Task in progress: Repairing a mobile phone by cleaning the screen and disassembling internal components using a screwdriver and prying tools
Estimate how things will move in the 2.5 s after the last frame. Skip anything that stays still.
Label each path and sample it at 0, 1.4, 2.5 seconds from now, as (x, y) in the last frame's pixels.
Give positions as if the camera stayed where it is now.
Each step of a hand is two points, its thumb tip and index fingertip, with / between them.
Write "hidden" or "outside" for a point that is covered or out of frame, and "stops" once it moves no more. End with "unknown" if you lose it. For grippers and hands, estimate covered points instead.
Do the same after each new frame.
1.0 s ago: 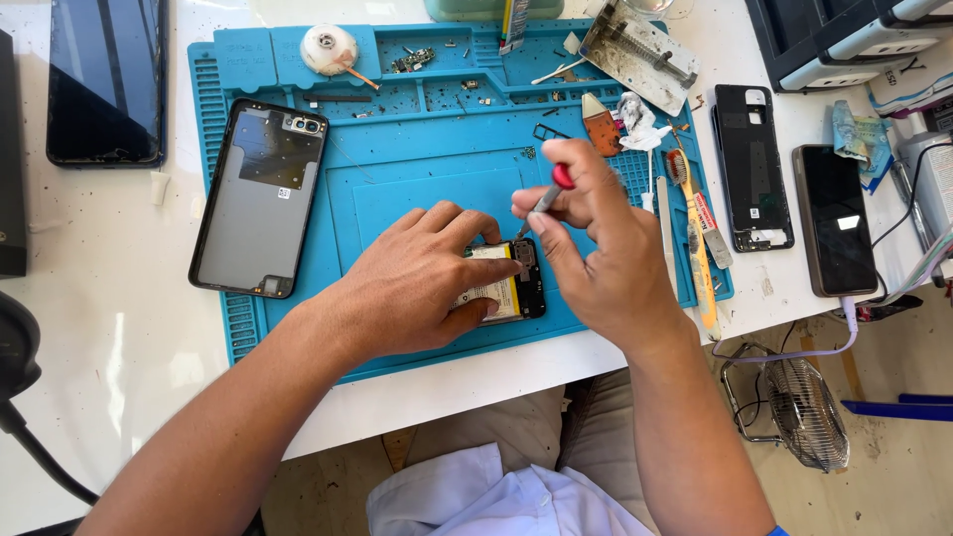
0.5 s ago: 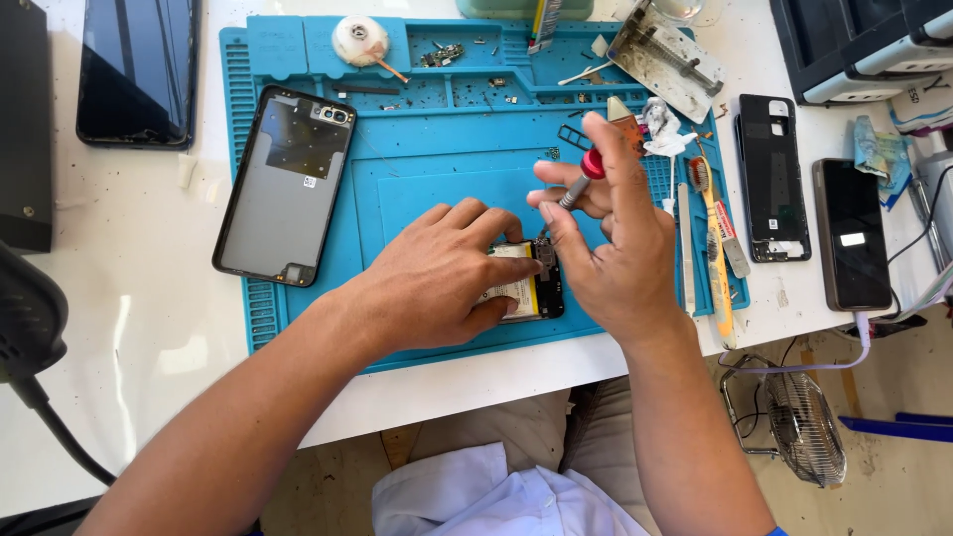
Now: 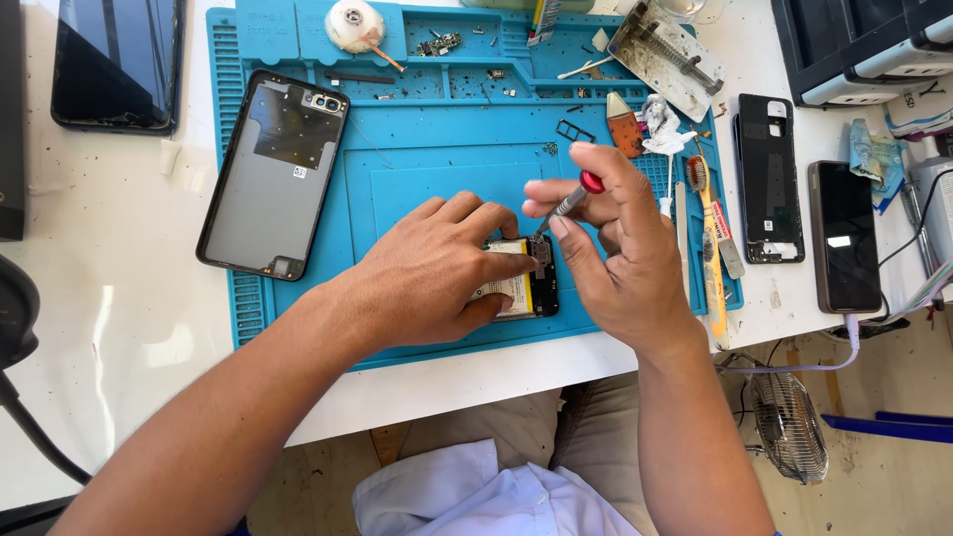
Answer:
silver precision screwdriver with red cap: (569, 204) (602, 229) (622, 236)
left hand: (506, 306)/(534, 266) (517, 249)/(515, 250) (511, 245)/(509, 247)
right hand: (555, 222)/(577, 154) (585, 240)/(663, 190) (605, 246)/(685, 207)

